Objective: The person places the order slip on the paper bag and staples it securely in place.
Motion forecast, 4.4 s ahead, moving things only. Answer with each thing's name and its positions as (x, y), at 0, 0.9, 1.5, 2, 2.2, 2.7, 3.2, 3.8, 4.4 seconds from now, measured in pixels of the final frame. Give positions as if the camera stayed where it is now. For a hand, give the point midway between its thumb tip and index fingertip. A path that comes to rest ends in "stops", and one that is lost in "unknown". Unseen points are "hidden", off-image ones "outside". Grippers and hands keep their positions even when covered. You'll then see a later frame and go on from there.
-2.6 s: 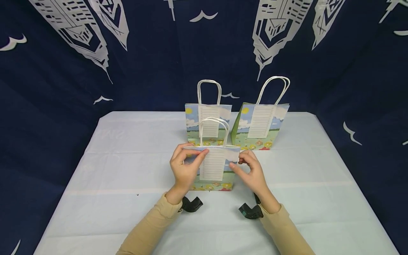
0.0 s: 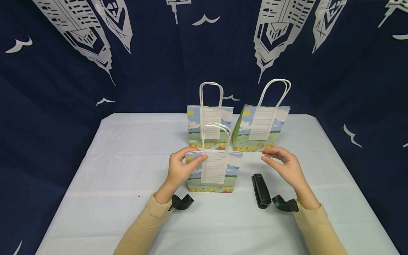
black stapler: (261, 191) (261, 191) (263, 191) (264, 193) (265, 193) (265, 191) (260, 185) (259, 173) (249, 166)
right hand: (268, 156) (264, 174) (264, 180) (265, 182) (267, 182) (268, 181) (263, 175) (261, 162) (247, 150)

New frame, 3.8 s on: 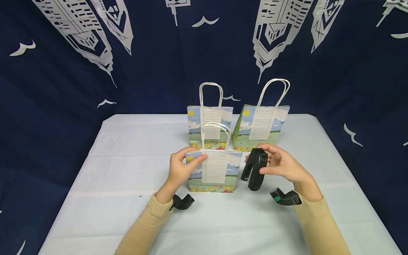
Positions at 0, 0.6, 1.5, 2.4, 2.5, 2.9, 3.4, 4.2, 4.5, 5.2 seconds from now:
black stapler: (255, 169) (240, 155) (221, 146) (218, 145) stops
left hand: (208, 155) (208, 155) (209, 157) (209, 156) (209, 156) (210, 154) (217, 155) stops
right hand: (261, 162) (247, 149) (224, 142) (220, 139) (219, 139) (219, 139) (219, 138) (232, 134) (224, 147) (222, 155)

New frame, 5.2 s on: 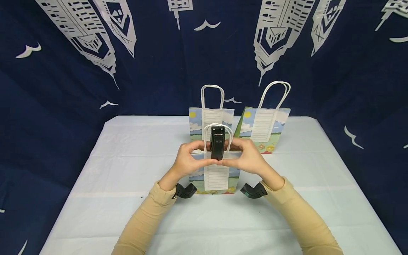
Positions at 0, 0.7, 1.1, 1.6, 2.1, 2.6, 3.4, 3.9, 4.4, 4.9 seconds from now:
landscape-print paper bag: (215, 174) (215, 174) (215, 174) (215, 174) (215, 174) (215, 174) (199, 161) (179, 151) (160, 137) (155, 129)
white order slip: (217, 174) (217, 174) (217, 174) (217, 174) (217, 174) (217, 174) (200, 159) (180, 149) (160, 137) (155, 127)
black stapler: (217, 143) (218, 143) (219, 146) (219, 144) (220, 145) (225, 143) (250, 150) (259, 158) (263, 167) (265, 179)
left hand: (218, 156) (218, 156) (219, 158) (218, 155) (218, 155) (206, 156) (182, 143) (161, 130) (140, 118) (133, 113)
right hand: (223, 156) (223, 156) (224, 156) (229, 142) (228, 138) (233, 134) (260, 135) (268, 143) (271, 153) (271, 163)

